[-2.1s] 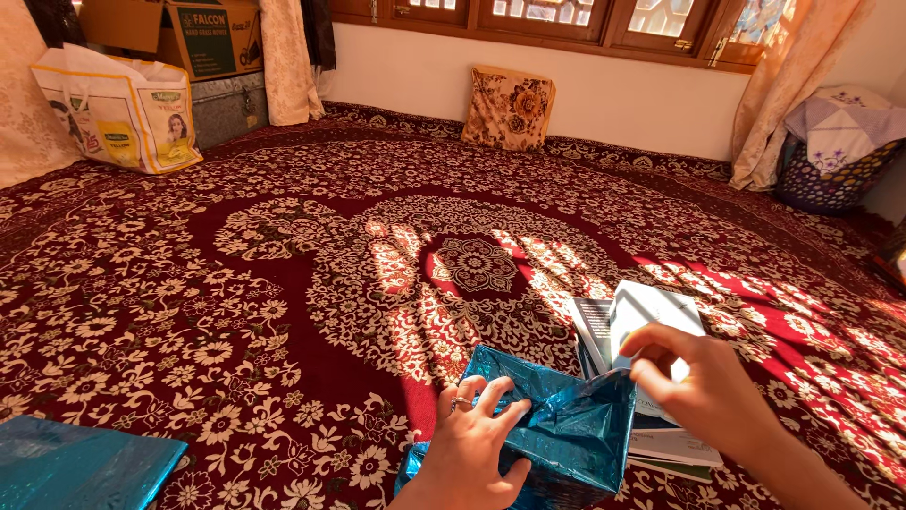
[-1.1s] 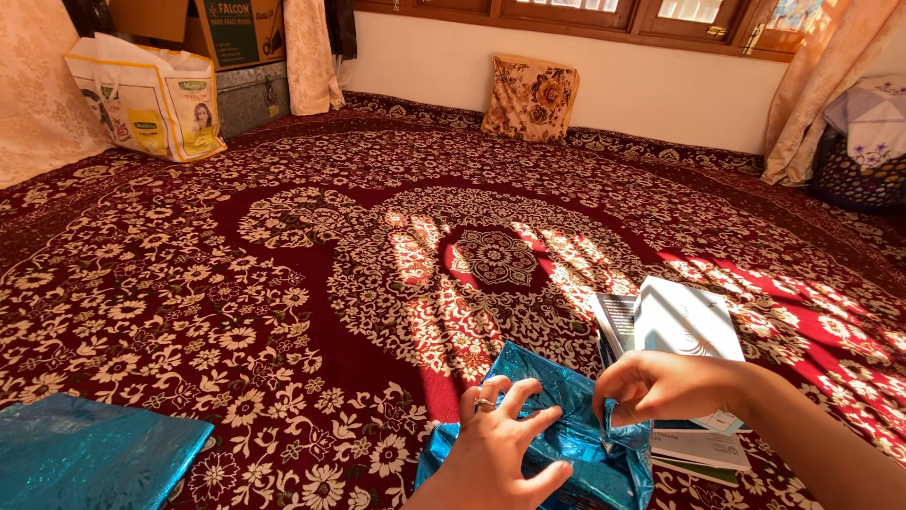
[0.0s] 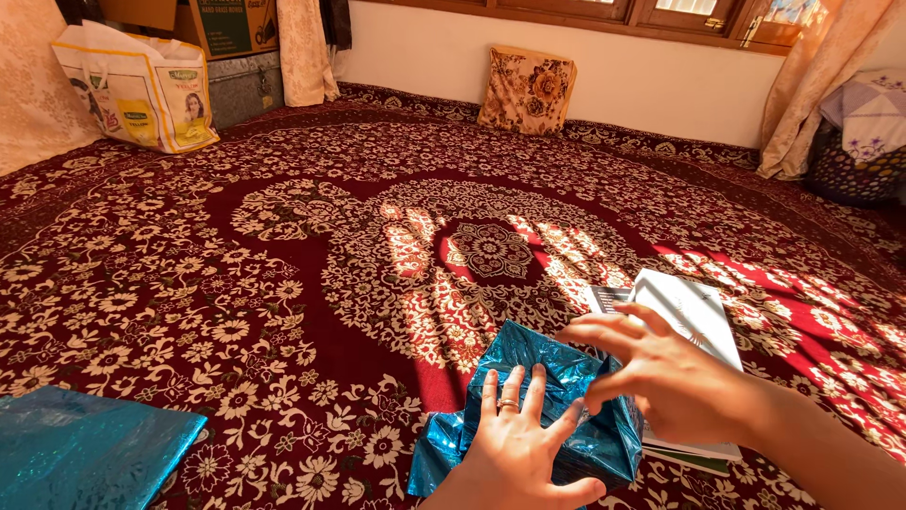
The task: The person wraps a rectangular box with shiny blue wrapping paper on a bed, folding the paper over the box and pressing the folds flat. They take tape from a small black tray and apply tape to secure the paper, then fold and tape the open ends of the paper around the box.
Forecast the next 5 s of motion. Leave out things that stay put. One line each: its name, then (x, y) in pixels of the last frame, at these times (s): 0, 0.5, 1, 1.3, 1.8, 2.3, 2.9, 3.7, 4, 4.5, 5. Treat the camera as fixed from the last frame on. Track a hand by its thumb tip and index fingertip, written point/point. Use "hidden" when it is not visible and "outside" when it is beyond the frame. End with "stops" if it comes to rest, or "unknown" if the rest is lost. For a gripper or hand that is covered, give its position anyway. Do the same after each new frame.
box wrapped in shiny blue paper: (549, 418) (549, 420) (555, 419) (554, 421) (549, 421) (549, 423) (543, 433) stops
left hand: (598, 492)/(580, 399) (598, 500)/(583, 405) (602, 502)/(595, 404) (597, 504)/(591, 413) (580, 492)/(547, 410) (556, 455)/(568, 411) (538, 469)/(535, 433) (571, 456)/(560, 450) (563, 443)/(566, 446) (550, 434)/(546, 442) (547, 453)/(549, 454)
right hand: (644, 404)/(594, 409) (640, 430)/(632, 423) (638, 399)/(592, 386) (591, 380)/(584, 371) (563, 391)/(558, 375) (564, 400)/(529, 351) (555, 411)/(533, 366) (551, 411)/(532, 358) (558, 405)/(533, 351) (559, 393)/(534, 360) (555, 403)/(531, 367)

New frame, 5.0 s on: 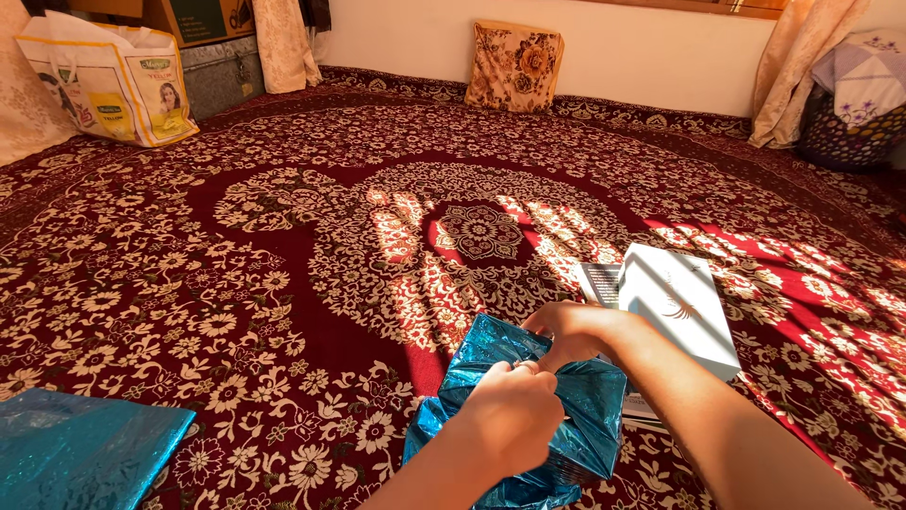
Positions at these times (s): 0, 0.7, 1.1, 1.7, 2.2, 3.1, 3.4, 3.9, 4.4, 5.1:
left hand: (536, 429)/(538, 430) (556, 412)/(549, 417) (556, 403)/(548, 403) (576, 403)/(568, 404) (584, 397)/(577, 392) (539, 473)/(545, 419) (565, 494)/(557, 403) (587, 453)/(510, 358) (592, 484)/(537, 385) (573, 454)/(533, 373)
right hand: (544, 379)/(521, 345) (540, 347)/(527, 346) (546, 357)/(530, 339) (538, 341)/(536, 334) (554, 367)/(531, 341) (543, 379)/(521, 348) (541, 379)/(521, 354) (540, 381)/(521, 347) (537, 385)/(519, 340) (673, 344)/(666, 330)

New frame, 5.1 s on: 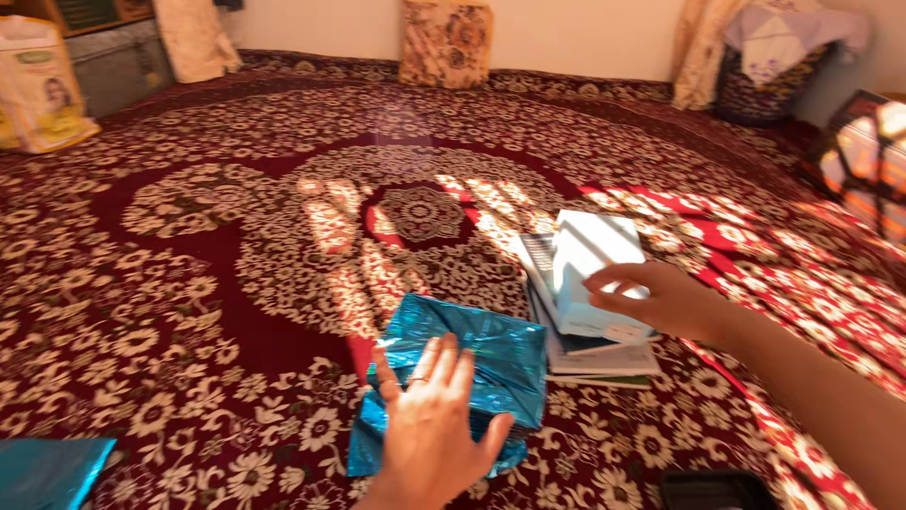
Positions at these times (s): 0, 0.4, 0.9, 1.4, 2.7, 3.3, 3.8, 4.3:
box wrapped in shiny blue paper: (453, 382) (448, 383) (443, 378) (448, 377) (465, 375) (479, 363) (475, 362) (468, 359)
small purple roll of clear tape: hidden outside outside outside (707, 437) (443, 303) (401, 308) (411, 302)
left hand: (507, 418)/(464, 347) (482, 401)/(450, 337) (456, 404)/(428, 341) (459, 396)/(435, 338) (508, 412)/(467, 333) (521, 413)/(485, 339) (512, 411)/(484, 333) (477, 407)/(478, 336)
right hand: (596, 301)/(591, 289) (787, 472)/(787, 467) outside outside (710, 406)/(722, 411) (451, 252)/(451, 255) (437, 271)/(446, 268) (470, 283)/(472, 284)

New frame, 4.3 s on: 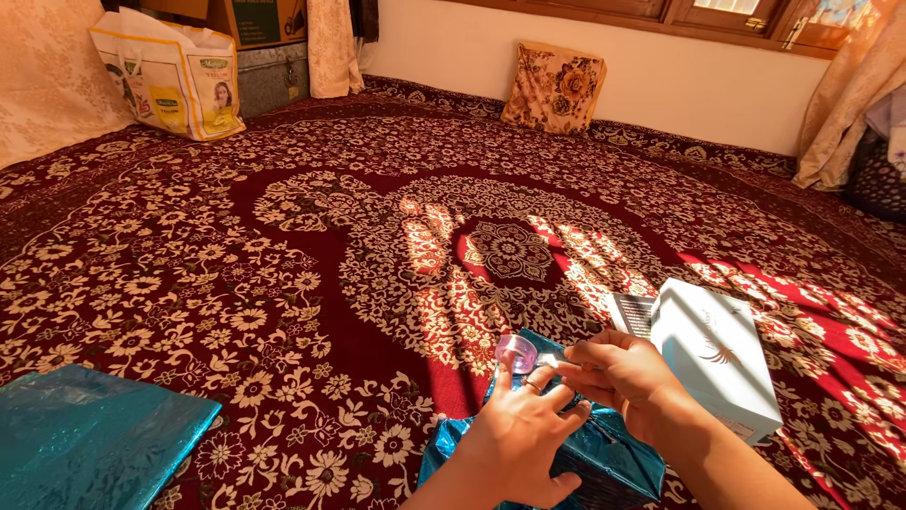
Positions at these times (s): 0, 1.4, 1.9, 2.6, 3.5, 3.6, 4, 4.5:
small purple roll of clear tape: (515, 354) (566, 352) (575, 352) (587, 356) (585, 359) (576, 362) (563, 362) (542, 362)
left hand: (570, 487)/(580, 407) (552, 502)/(565, 404) (556, 499)/(565, 401) (583, 489)/(574, 392) (617, 485)/(583, 390) (614, 489)/(581, 394) (603, 475)/(584, 394) (575, 437)/(577, 395)
right hand: (577, 347)/(578, 348) (621, 400)/(635, 405) (617, 405)/(685, 387) (632, 405)/(604, 386) (571, 354)/(576, 342) (562, 356)/(564, 342) (555, 357)/(546, 342) (563, 378)/(532, 344)

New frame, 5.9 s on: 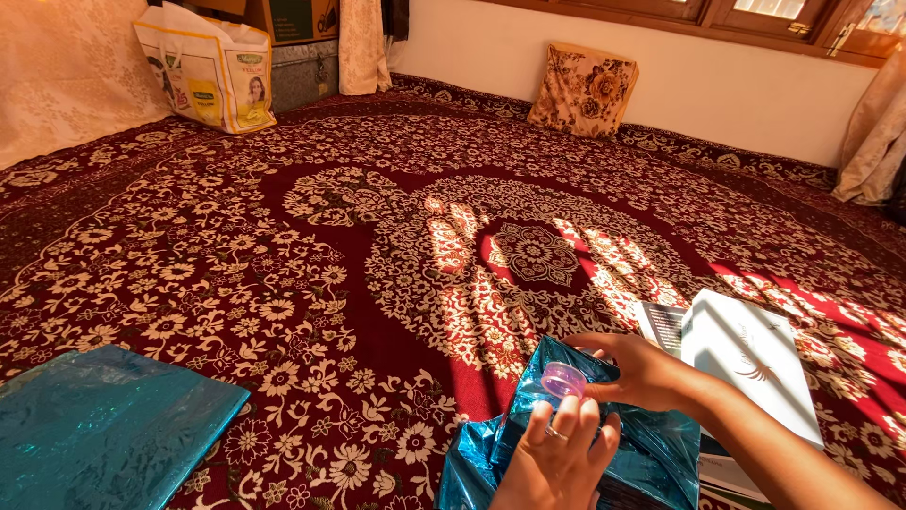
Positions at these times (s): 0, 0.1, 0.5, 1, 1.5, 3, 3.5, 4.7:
box wrapped in shiny blue paper: (595, 435) (593, 434) (590, 442) (586, 440) (588, 436) (585, 463) (587, 477) (596, 459)
small purple roll of clear tape: (563, 380) (564, 376) (577, 373) (556, 361) hidden hidden hidden hidden
left hand: (597, 470)/(610, 418) (587, 484)/(601, 420) (563, 386)/(576, 345) (545, 355)/(546, 351) (502, 356)/(511, 338) (500, 414)/(522, 362) (483, 422)/(532, 384) (502, 408)/(548, 367)
right hand: (582, 395)/(561, 337) (582, 392)/(565, 335) (585, 385)/(584, 333) (585, 388)/(582, 336) (586, 385)/(582, 333) (667, 470)/(652, 381) outside/(815, 498) outside

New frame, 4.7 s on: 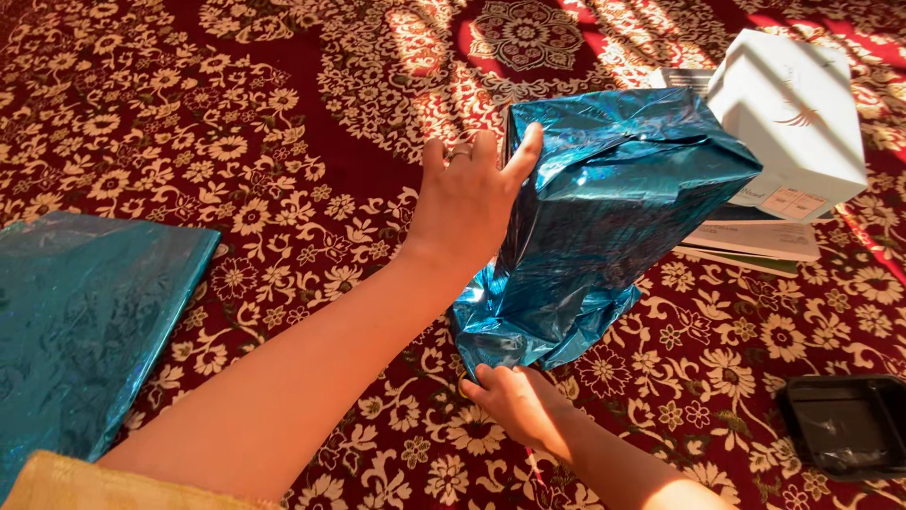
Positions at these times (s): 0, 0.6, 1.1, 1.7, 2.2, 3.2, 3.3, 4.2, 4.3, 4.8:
box wrapped in shiny blue paper: (595, 220) (600, 220) (603, 218) (594, 220) (588, 200) stops
small purple roll of clear tape: hidden hidden hidden hidden (497, 185) (466, 183) (469, 183) (472, 194) stops
yellow-handled scissors: hidden (546, 449) (546, 447) (633, 334) (557, 58) (553, 84) (535, 133) (505, 209) (506, 211) (511, 218)
left hand: (484, 186)/(535, 124) (490, 183)/(538, 126) (489, 182)/(540, 119) (499, 180)/(538, 124) (506, 190)/(494, 165) (479, 192)/(469, 165) (485, 190)/(474, 166) stops
right hand: (513, 413)/(472, 390) (540, 432)/(544, 403) (572, 429)/(539, 429) (650, 339)/(644, 302) (558, 79)/(540, 84) (548, 103)/(538, 116) (536, 138)/(528, 166) (497, 196)/(514, 240) (503, 203)/(504, 234) (508, 216)/(511, 251)

